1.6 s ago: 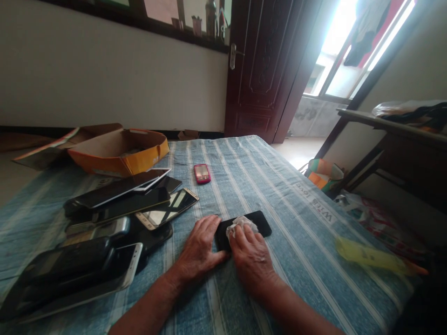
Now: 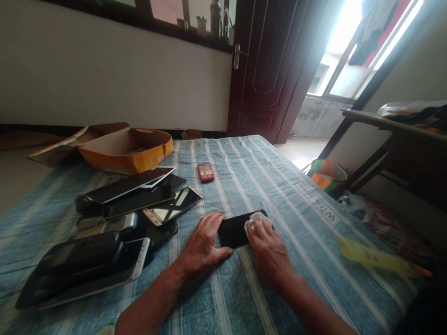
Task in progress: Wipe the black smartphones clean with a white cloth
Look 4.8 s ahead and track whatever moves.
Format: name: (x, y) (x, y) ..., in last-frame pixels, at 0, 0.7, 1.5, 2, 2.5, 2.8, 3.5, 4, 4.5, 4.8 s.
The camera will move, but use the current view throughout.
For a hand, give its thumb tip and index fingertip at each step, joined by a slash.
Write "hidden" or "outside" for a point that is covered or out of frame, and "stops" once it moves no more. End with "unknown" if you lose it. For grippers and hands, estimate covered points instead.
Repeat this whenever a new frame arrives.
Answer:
black smartphone: (244, 229) (241, 228) (230, 244) stops
white cloth: (255, 223) (258, 220) (240, 281) (232, 274) (224, 247) (225, 217) (244, 220) (225, 230) (238, 214) (235, 218)
left hand: (227, 248)/(227, 218) (221, 237)/(222, 213) (212, 228)/(217, 214) stops
right hand: (258, 239)/(246, 224) (264, 223)/(253, 222) (247, 298)/(232, 295) (236, 301)/(223, 285) (224, 264)/(216, 256) (226, 225)/(220, 220) (247, 225)/(239, 216) (225, 248)/(213, 240) (238, 220)/(228, 213) (236, 234)/(223, 226)

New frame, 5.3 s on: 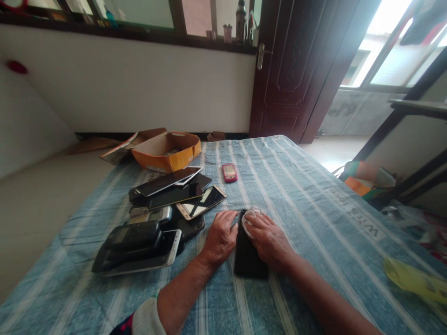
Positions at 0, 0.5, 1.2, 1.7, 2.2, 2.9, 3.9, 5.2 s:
black smartphone: (251, 242) (251, 242) (252, 242) (253, 241) (252, 242) (252, 243) (254, 242) (248, 232)
white cloth: (249, 219) (264, 218) (265, 218) (264, 218) (253, 221) (247, 239) (272, 211) (252, 223)
left hand: (235, 224)/(241, 214) (239, 226)/(243, 214) (241, 225)/(238, 209) (242, 224)/(238, 208) (242, 223)/(238, 209) (239, 223)/(239, 210) (266, 265)/(255, 220) (240, 250)/(246, 211)
right hand: (250, 234)/(240, 226) (264, 227)/(257, 217) (265, 226)/(256, 219) (264, 225)/(255, 220) (254, 237)/(243, 225) (241, 261)/(228, 251) (272, 221)/(262, 214) (251, 242)/(242, 231)

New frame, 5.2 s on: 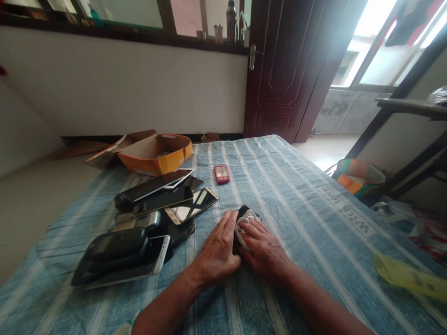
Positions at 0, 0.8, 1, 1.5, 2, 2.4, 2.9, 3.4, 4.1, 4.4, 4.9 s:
white cloth: (244, 225) (223, 234) (240, 220) (225, 233) (243, 213) (240, 214) (247, 220) (249, 222) (248, 218) (245, 229) (245, 235)
left hand: (232, 255)/(238, 214) (217, 264)/(215, 228) (220, 265)/(215, 228) (220, 269)/(213, 228) (224, 265)/(219, 232) stops
right hand: (243, 245)/(234, 234) (223, 255)/(211, 246) (236, 238)/(226, 230) (225, 256)/(212, 247) (242, 223)/(234, 215) (239, 223)/(231, 217) (246, 231)/(238, 221) (250, 234)/(241, 223) (248, 230)/(241, 220) (247, 244)/(236, 231) (248, 251)/(236, 236)

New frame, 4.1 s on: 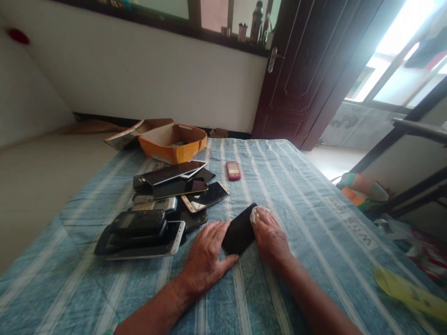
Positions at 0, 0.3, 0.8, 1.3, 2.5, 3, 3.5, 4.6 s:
white cloth: (257, 215) (253, 225) (253, 230) (254, 228) (250, 213) (251, 215) (248, 214) (248, 212)
right hand: (256, 226)/(250, 215) (254, 239)/(245, 225) (255, 246)/(244, 230) (256, 244)/(245, 227) (248, 226)/(240, 216) (247, 226)/(239, 219) (245, 226)/(238, 217) (244, 221)/(239, 220)

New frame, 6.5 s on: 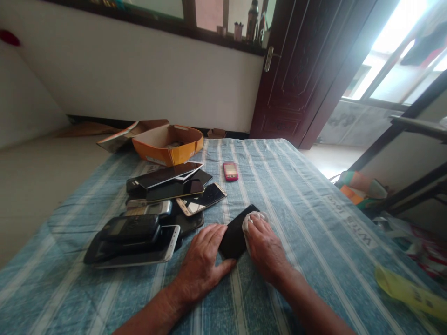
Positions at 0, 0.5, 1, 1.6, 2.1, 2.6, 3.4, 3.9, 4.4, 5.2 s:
white cloth: (251, 221) (248, 215) (248, 213) (245, 212) (246, 221) (252, 216) (246, 231) (254, 225) (254, 221) (259, 254)
left hand: (231, 259)/(229, 230) (230, 259)/(228, 230) (230, 259)/(228, 230) (229, 258)/(228, 229) (230, 257)/(229, 229) (232, 257)/(230, 229) (231, 255)/(231, 229) (232, 256)/(231, 229) (233, 256)/(231, 229) (232, 248)/(233, 233)
right hand: (250, 231)/(242, 222) (247, 223)/(240, 217) (247, 222)/(241, 214) (243, 222)/(237, 215) (241, 236)/(233, 224) (251, 225)/(244, 217) (242, 244)/(233, 235) (249, 237)/(242, 222) (250, 232)/(244, 220) (259, 234)/(255, 234)

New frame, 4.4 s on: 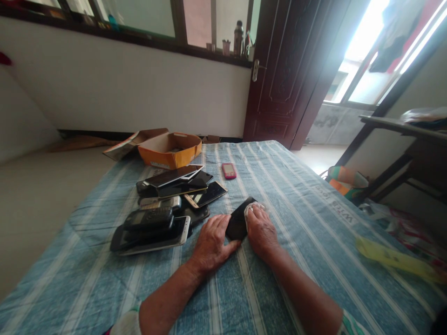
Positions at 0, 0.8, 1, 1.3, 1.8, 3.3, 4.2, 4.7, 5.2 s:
white cloth: (253, 210) (258, 231) (258, 232) (255, 239) (245, 239) (246, 242) (242, 248) (245, 251) (249, 234)
left hand: (236, 240)/(233, 218) (235, 229)/(236, 216) (238, 232)/(238, 217) (243, 237)/(245, 221) (234, 231)/(237, 220) (234, 235)/(239, 228) (236, 229)/(236, 230) (240, 230)/(235, 222) (241, 240)/(243, 241)
right hand: (250, 220)/(244, 211) (257, 215)/(254, 217) (256, 217)/(252, 218) (251, 221)/(247, 216) (250, 239)/(242, 217) (249, 225)/(243, 229) (239, 240)/(238, 234) (241, 243)/(245, 243) (249, 228)/(250, 229)

